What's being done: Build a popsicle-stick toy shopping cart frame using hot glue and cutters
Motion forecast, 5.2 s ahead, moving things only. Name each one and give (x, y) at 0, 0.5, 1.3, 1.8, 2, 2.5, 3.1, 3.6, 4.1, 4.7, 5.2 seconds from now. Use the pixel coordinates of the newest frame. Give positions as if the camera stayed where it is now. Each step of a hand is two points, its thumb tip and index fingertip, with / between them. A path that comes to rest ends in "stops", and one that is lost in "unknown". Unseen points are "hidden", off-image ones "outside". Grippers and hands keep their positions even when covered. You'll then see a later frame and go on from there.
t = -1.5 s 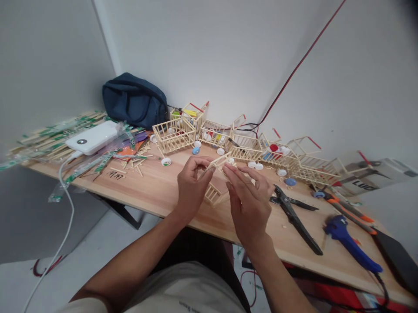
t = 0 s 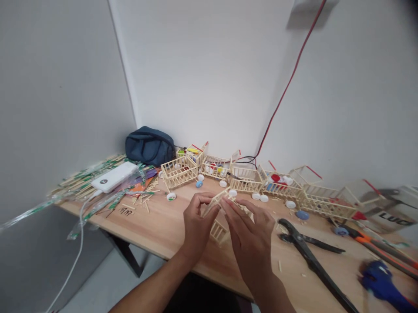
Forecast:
left hand: (218, 205)/(213, 203) (215, 205)/(212, 205) (214, 206)/(214, 209) (214, 207)/(213, 208) (213, 207)/(212, 208) (215, 210)/(211, 210) (215, 211)/(212, 213) (213, 209)/(211, 214) stops

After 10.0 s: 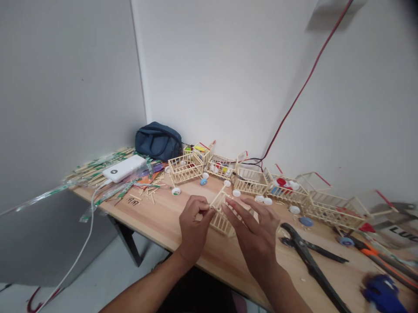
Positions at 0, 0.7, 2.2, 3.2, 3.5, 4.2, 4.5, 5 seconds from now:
unfinished wooden stick cart frame: (223, 215) (223, 215) (223, 209) (226, 207) stops
left hand: (214, 207)/(210, 214) (213, 207)/(211, 214) (212, 205)/(210, 212) (213, 209)/(212, 211) (213, 211)/(213, 213) (205, 198)/(207, 198) (210, 194)/(209, 195) (216, 185)/(221, 184)

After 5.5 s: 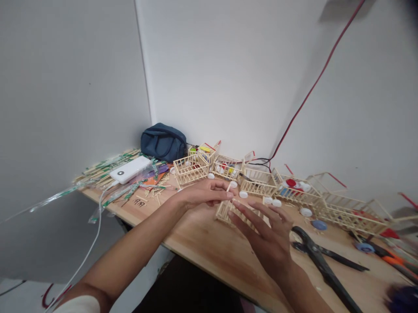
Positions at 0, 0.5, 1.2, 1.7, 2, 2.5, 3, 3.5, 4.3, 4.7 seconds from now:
unfinished wooden stick cart frame: (233, 211) (234, 212) (238, 208) (236, 206) (234, 210) (232, 209) (235, 202) (236, 206) (239, 215) (239, 214)
left hand: (235, 197)/(238, 197) (237, 204)/(232, 208) (236, 199)/(231, 202) (234, 198)/(230, 202) (236, 203)/(233, 204) (225, 177)/(231, 189) (224, 225)/(221, 216) (219, 205)/(219, 183) (216, 202)/(229, 190) (219, 203)/(229, 191)
right hand: (241, 221)/(232, 217) (237, 222)/(232, 218) (255, 239)/(267, 212) (242, 229)/(258, 188) (242, 210)/(241, 203) (239, 208)/(243, 214) (243, 201)/(248, 208) (244, 204)/(248, 211) (245, 213)/(247, 218) (245, 212)/(246, 218)

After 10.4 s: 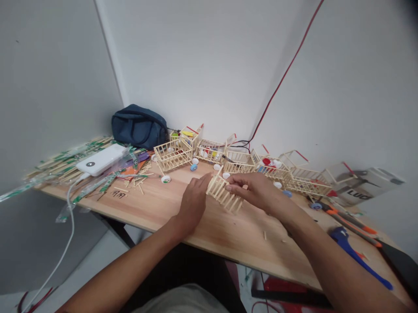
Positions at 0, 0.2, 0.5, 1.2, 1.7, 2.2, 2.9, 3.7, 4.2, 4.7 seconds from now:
unfinished wooden stick cart frame: (225, 192) (226, 190) (229, 189) (226, 193) (216, 194) (219, 204) (218, 206) (216, 205) (214, 206) (213, 206)
left hand: (204, 189)/(214, 176) (207, 190)/(213, 174) (197, 183)/(202, 160) (228, 172)/(233, 166) (227, 184)/(228, 188) (220, 186)/(224, 189) (222, 191)/(222, 192) (219, 193)/(225, 196) (217, 193)/(220, 197) (216, 193)/(221, 200)
right hand: (227, 186)/(233, 195) (228, 184)/(234, 192) (230, 184)/(236, 190) (231, 196)/(232, 196) (237, 195)/(234, 193) (243, 200)/(233, 197) (232, 195)/(244, 203) (228, 197)/(235, 201) (229, 197)/(232, 195) (229, 199)/(231, 197)

